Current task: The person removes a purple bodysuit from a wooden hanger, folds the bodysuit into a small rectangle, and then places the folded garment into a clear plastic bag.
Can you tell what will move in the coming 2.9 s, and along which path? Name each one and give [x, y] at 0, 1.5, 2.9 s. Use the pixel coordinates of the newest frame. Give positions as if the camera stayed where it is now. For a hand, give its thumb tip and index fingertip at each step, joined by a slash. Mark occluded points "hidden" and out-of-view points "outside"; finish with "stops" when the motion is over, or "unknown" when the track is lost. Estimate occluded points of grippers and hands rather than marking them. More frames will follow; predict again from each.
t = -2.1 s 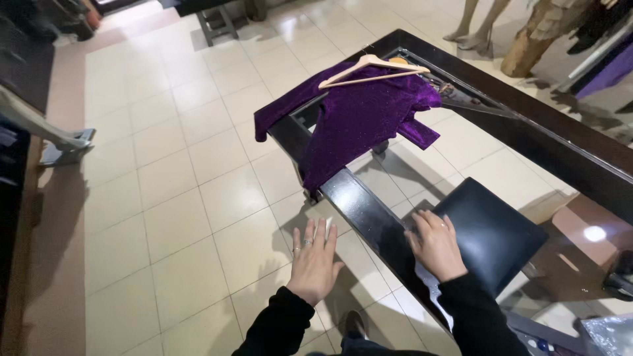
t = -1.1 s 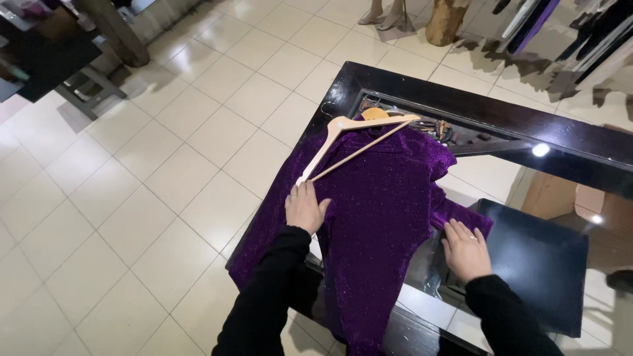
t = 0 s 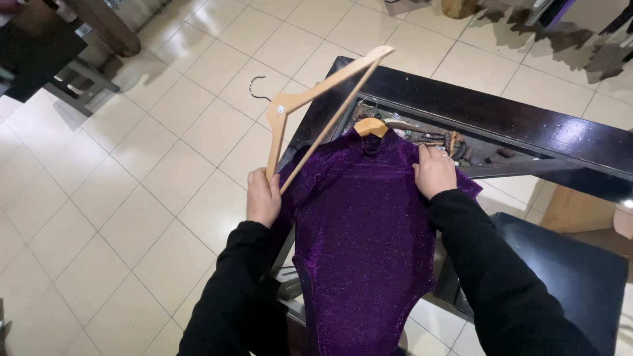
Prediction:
purple glittery bodysuit: [364, 232] [434, 307] [632, 299]
pale wooden hanger: [287, 109] [354, 111] [354, 111]
honey-colored wooden hanger: [371, 128] [473, 221] hidden
left hand: [275, 174]/[268, 172] [377, 164]/[364, 147] unknown
right hand: [413, 168]/[421, 146] [512, 276]/[521, 262] [543, 257]/[543, 249]

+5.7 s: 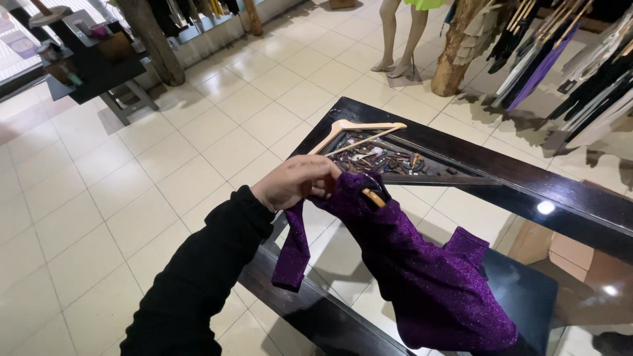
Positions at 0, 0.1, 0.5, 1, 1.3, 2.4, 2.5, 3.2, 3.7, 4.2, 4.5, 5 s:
purple glittery bodysuit: [420, 267] [424, 269] [432, 283] [388, 248] [356, 216] [306, 215] [326, 225] [360, 273] stops
honey-colored wooden hanger: hidden hidden hidden hidden [433, 303] [538, 238] [557, 230] [447, 182] [359, 135] [337, 120] [338, 125] [339, 125]
left hand: [335, 168]/[340, 176] [337, 162]/[342, 178] [355, 206]/[351, 205] [341, 137]/[346, 136] [285, 99]/[285, 96] [265, 123]/[265, 128] [310, 147]/[309, 148] [368, 227]/[371, 182] [331, 179]/[323, 149] [335, 158]/[315, 147] [336, 161]/[316, 150] [343, 164]/[326, 143]

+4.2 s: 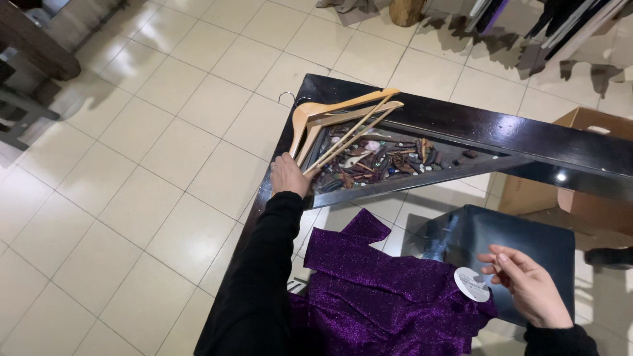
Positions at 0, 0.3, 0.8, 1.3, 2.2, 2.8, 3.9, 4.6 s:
purple glittery bodysuit: [386, 302] [386, 302] [386, 302] [394, 310] [407, 323] [429, 350] outside outside
honey-colored wooden hanger: [307, 113] [310, 119] [315, 125] [326, 141] stops
left hand: [319, 170]/[289, 161] [321, 172]/[291, 163] [335, 180]/[304, 157] [428, 281]/[424, 252] [461, 302]/[453, 277] [513, 348]/[510, 333] outside outside
right hand: [500, 257]/[490, 249] [495, 261]/[485, 253] [502, 280]/[496, 271] [467, 291]/[479, 282] outside outside/[492, 340] outside outside

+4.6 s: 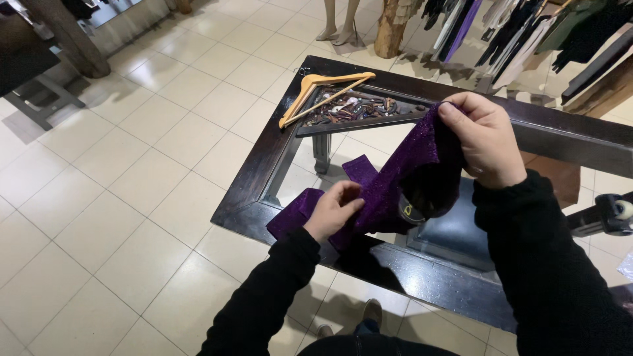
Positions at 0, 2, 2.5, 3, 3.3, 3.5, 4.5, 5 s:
purple glittery bodysuit: [405, 183] hidden hidden outside [525, 148] [442, 179] [412, 198] [412, 198]

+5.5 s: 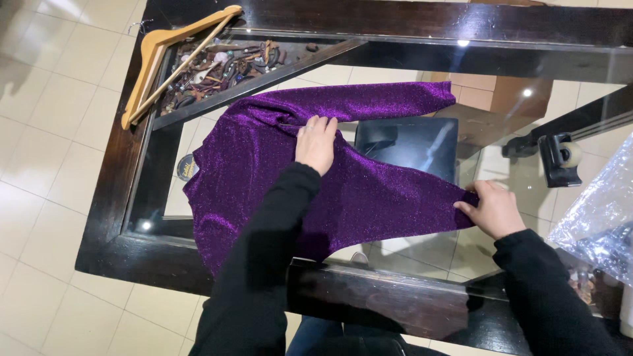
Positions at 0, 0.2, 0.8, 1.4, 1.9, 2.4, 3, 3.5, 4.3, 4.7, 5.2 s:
purple glittery bodysuit: [316, 188] [318, 184] [300, 181] [281, 185] [284, 183] [283, 185] [283, 183] [285, 183] [277, 182] [272, 183] [270, 183]
left hand: [330, 137]/[334, 119] [328, 132]/[330, 132] [368, 205]/[366, 191] [357, 182]/[365, 187] [359, 194]/[363, 186] [354, 194]/[362, 187] [378, 199]/[380, 188] [391, 199]/[390, 190] [333, 190]/[332, 176] [330, 190]/[330, 177] [329, 193]/[326, 174]
right hand: [457, 205]/[470, 190] [456, 211]/[466, 204] [449, 204]/[458, 189] [419, 192]/[417, 186] [399, 205]/[398, 200] [419, 206]/[420, 203] [402, 194]/[403, 192] [422, 188]/[421, 192] [427, 196]/[433, 195] [361, 209]/[370, 202] [369, 213]/[370, 201]

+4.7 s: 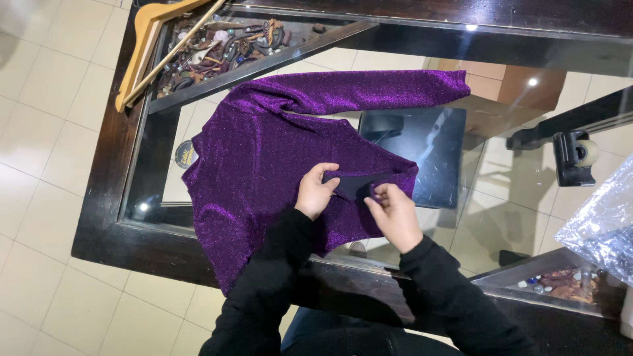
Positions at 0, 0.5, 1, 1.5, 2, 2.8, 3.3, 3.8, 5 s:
purple glittery bodysuit: [277, 170] [274, 171] [279, 171] [285, 169] [290, 170] [280, 172] [278, 170] [279, 170] [283, 173]
left hand: [337, 179]/[336, 165] [336, 182]/[333, 163] [366, 187]/[369, 169] [391, 181]/[393, 170] [401, 180]/[404, 172] [357, 188]/[352, 179] [352, 175]/[350, 169] [351, 186]/[349, 169] [381, 207]/[383, 176]
right hand: [370, 200]/[378, 193] [376, 204]/[379, 192] [394, 188]/[387, 187] [406, 182]/[400, 181] [412, 177]/[414, 177] [412, 182]/[411, 185] [413, 182]/[413, 185] [413, 183]/[412, 184] [416, 189]/[421, 188]

